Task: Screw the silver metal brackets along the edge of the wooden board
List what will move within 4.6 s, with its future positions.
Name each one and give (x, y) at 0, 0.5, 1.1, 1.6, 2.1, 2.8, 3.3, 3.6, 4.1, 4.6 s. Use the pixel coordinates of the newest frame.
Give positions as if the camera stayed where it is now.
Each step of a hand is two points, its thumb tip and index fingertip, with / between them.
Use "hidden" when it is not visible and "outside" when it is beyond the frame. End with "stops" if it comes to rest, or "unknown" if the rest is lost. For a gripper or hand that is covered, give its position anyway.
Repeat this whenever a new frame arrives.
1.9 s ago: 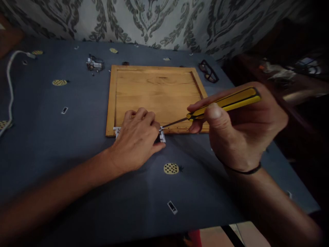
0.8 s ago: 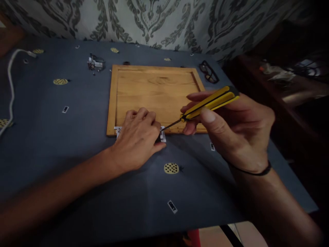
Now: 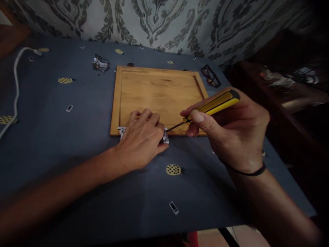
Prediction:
yellow and black screwdriver: (205, 111) (218, 108) (209, 111) (202, 110) (211, 113) (210, 112) (205, 114) (205, 117) (229, 111) (211, 113)
right hand: (185, 114)/(196, 114) (206, 103)/(207, 102) (195, 111)/(197, 105) (183, 115)/(190, 105) (198, 113)/(199, 110) (197, 111)/(199, 111) (197, 117)/(194, 108) (195, 120)/(199, 104) (222, 105)/(212, 109) (201, 111)/(199, 111)

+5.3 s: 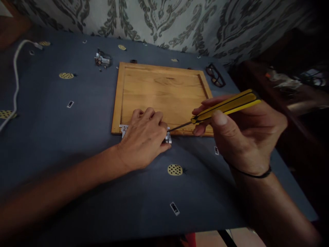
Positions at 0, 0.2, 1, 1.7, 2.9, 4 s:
yellow and black screwdriver: (216, 112) (216, 113) (215, 117) (214, 119) (217, 116) (217, 106)
right hand: (207, 115)/(207, 104) (201, 117)/(204, 108) (196, 120)/(203, 115) (197, 123)/(198, 120) (198, 117)/(202, 111) (209, 107)/(204, 100)

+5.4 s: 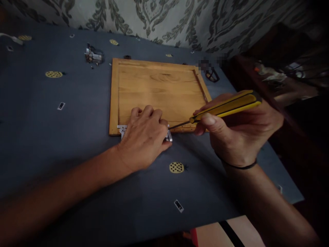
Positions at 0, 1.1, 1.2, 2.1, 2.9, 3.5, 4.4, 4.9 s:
yellow and black screwdriver: (216, 111) (216, 109) (213, 107) (219, 110) (213, 110) (219, 119) (215, 115) (213, 114)
right hand: (197, 114)/(201, 115) (199, 112)/(203, 99) (199, 113)/(201, 97) (202, 110)/(205, 108) (202, 113)/(200, 102) (198, 118)/(203, 122) (195, 116)/(195, 113) (200, 115)/(199, 118)

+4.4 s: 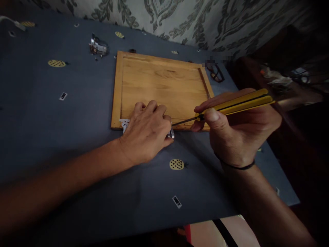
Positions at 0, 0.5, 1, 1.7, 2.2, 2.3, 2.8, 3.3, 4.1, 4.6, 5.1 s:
yellow and black screwdriver: (224, 110) (221, 109) (233, 106) (223, 109) (232, 113) (249, 109) (226, 110) (221, 110) (235, 107) (225, 109) (223, 106)
right hand: (202, 111)/(201, 108) (208, 110)/(205, 114) (225, 102)/(214, 113) (214, 110)/(214, 95) (224, 111)/(216, 110) (253, 104)/(225, 104) (213, 108)/(204, 109) (211, 114)/(206, 102) (230, 105)/(215, 108) (207, 108)/(207, 106) (211, 108)/(207, 99)

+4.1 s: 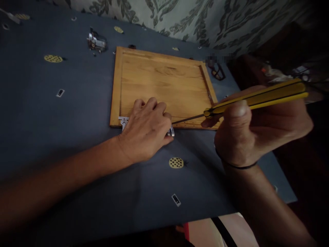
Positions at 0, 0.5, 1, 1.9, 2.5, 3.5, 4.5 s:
yellow and black screwdriver: (239, 104) (228, 105) (226, 102) (224, 106) (245, 105) (225, 105) (256, 105)
right hand: (233, 101)/(218, 105) (210, 105)/(209, 103) (213, 104)/(210, 96) (205, 111)/(206, 103) (234, 101)/(224, 107) (212, 107)/(207, 102) (257, 99)/(231, 104)

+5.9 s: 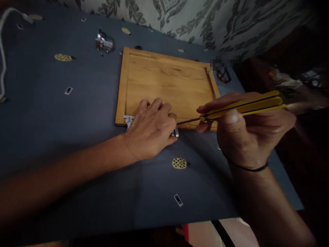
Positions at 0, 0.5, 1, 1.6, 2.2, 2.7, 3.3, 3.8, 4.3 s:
yellow and black screwdriver: (231, 112) (234, 111) (237, 110) (232, 108) (253, 103) (240, 111) (235, 109) (251, 115) (248, 110)

